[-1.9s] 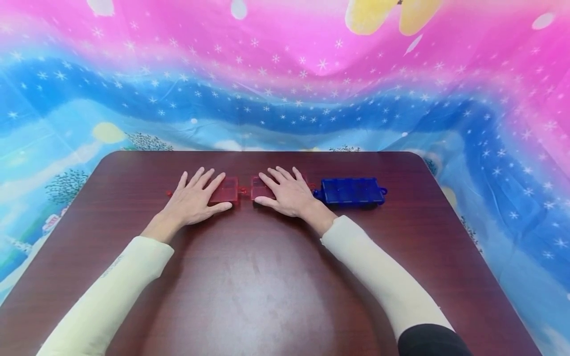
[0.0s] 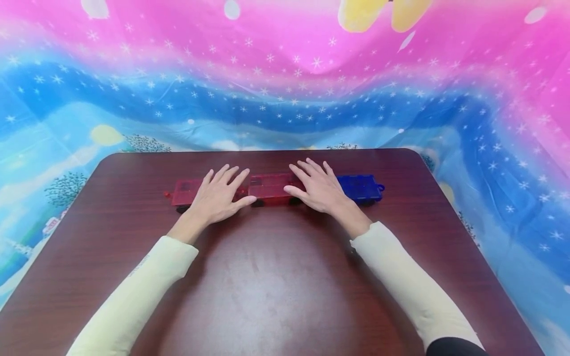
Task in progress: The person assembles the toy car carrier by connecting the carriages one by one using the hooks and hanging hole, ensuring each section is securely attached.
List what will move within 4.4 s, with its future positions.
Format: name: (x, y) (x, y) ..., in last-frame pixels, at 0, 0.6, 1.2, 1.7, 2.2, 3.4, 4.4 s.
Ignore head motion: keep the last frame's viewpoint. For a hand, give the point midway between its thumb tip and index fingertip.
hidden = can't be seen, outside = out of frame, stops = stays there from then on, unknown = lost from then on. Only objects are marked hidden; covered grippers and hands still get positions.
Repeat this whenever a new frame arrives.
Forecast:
left hand: (253, 184) (267, 184) (275, 187) unknown
right hand: (290, 176) (304, 174) (317, 176) (324, 179) unknown

